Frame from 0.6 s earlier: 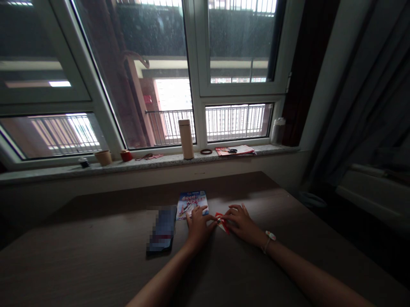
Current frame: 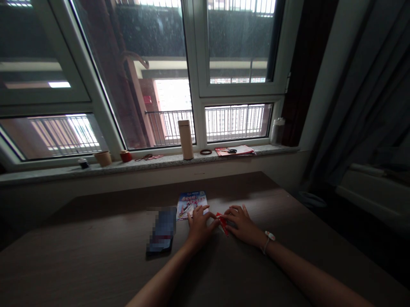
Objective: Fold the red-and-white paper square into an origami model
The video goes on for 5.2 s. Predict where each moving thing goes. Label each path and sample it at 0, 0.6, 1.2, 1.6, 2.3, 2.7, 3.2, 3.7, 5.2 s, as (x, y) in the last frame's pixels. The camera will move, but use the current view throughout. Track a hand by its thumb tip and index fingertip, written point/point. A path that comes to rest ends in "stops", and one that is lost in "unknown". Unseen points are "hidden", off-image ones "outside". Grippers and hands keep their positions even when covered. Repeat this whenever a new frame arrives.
right hand: (225, 227)/(219, 219) (226, 227)/(220, 218) (229, 222)/(226, 223) (230, 226)/(226, 225) (230, 222)/(227, 224) (230, 218)/(227, 219) (231, 223)/(226, 220) (227, 217)/(224, 215) (228, 217)/(224, 215)

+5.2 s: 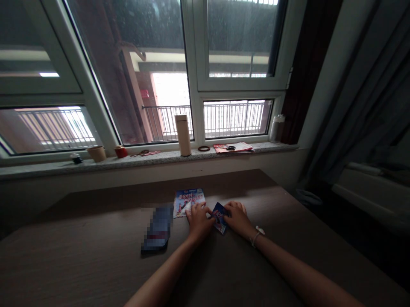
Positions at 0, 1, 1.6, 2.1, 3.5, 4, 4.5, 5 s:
left hand: (212, 218)/(212, 216) (211, 218)/(212, 211) (212, 218)/(213, 215) (213, 219)/(214, 215) (217, 228)/(212, 213) (217, 228)/(213, 214) (218, 228)/(213, 214) (215, 221)/(212, 219)

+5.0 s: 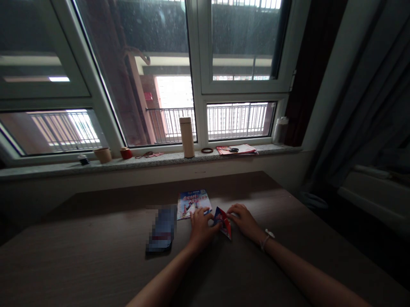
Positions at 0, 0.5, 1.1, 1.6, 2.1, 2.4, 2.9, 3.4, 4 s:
red-and-white origami paper: (222, 223) (221, 227) (222, 230) (219, 232) (220, 230) (221, 229) (222, 232) (217, 229) (216, 228)
left hand: (218, 224)/(216, 221) (218, 220)/(217, 219) (220, 220)/(219, 219) (216, 216)/(216, 215) (215, 213)/(216, 214) (215, 214)/(215, 213) (218, 215)/(218, 214) (214, 211)/(215, 212) (214, 211)/(214, 211)
right hand: (227, 214)/(226, 217) (224, 220)/(223, 219) (223, 222)/(222, 222) (222, 224)/(222, 224) (223, 224)/(222, 223) (223, 221)/(223, 221) (222, 219)/(223, 220) (224, 226)/(223, 225) (223, 222)/(222, 223)

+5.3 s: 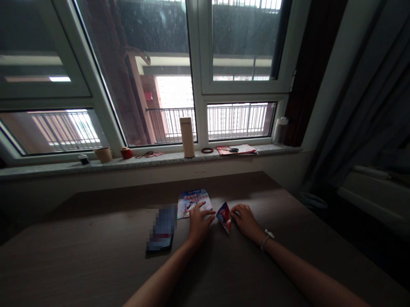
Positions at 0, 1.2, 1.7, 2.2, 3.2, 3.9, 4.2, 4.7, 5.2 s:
left hand: (212, 216)/(214, 213) (215, 219)/(216, 216) (216, 221)/(216, 219) (216, 222)/(216, 218) (214, 220)/(216, 217) (215, 220)/(216, 218) stops
right hand: (232, 213)/(230, 215) (228, 217)/(227, 219) stops

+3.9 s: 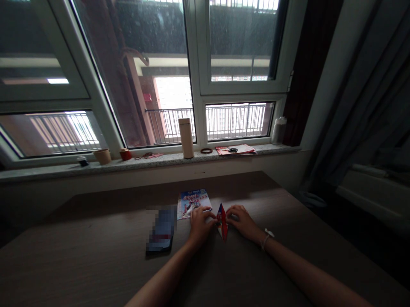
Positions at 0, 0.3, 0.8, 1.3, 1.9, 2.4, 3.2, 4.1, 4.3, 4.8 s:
red-and-white origami paper: (222, 222) (222, 225) (222, 225) (222, 225) (222, 224) (221, 222) (221, 222) (222, 223) (222, 224) (225, 230)
right hand: (226, 220)/(226, 220) (227, 221)/(225, 221) (227, 221)/(225, 221) (227, 220)/(226, 221) (227, 220)/(226, 220) (218, 228)/(222, 225) (222, 240)/(225, 226) (225, 217)/(225, 217) stops

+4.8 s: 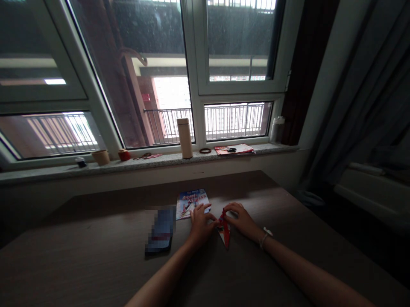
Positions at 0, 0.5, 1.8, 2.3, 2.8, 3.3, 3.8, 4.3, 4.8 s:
right hand: (225, 216)/(223, 214) (226, 212)/(225, 214) (223, 220)/(222, 220) (222, 222)/(222, 222) (222, 223)/(221, 224) (222, 224)/(221, 225) (222, 224)/(221, 225) (223, 223)/(223, 222) (225, 222)/(224, 225)

